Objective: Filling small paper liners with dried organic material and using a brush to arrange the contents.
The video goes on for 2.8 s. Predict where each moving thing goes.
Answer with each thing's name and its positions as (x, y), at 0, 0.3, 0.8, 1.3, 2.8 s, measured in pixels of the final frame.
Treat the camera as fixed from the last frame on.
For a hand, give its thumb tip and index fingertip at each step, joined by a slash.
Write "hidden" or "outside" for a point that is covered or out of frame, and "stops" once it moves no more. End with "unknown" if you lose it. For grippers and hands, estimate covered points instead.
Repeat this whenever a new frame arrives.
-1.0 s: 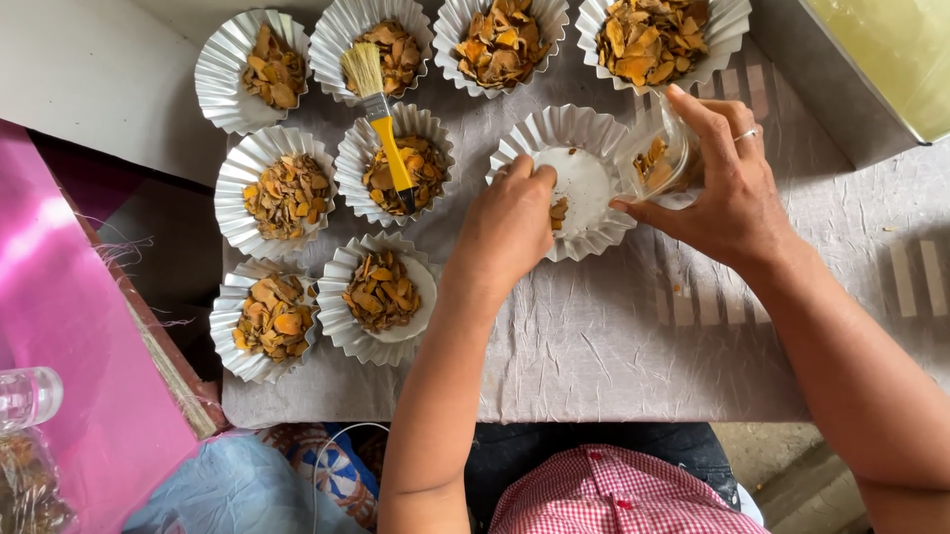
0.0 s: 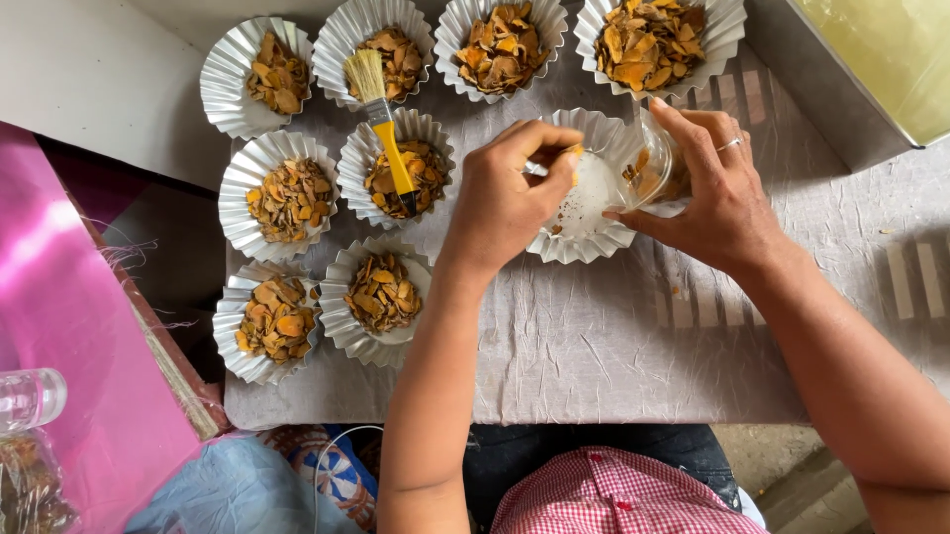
bunch of dried orange slices: (570, 156) (623, 156) (650, 157) (644, 159) hidden
left hand: (575, 165)/(584, 149) (635, 163)/(641, 135) (547, 167)/(574, 141) (528, 240)/(538, 237) (660, 226)/(637, 180)
right hand: (612, 224)/(658, 109) (623, 214)/(657, 112) (625, 212)/(683, 89) (621, 212)/(675, 95) (632, 195)/(655, 116)

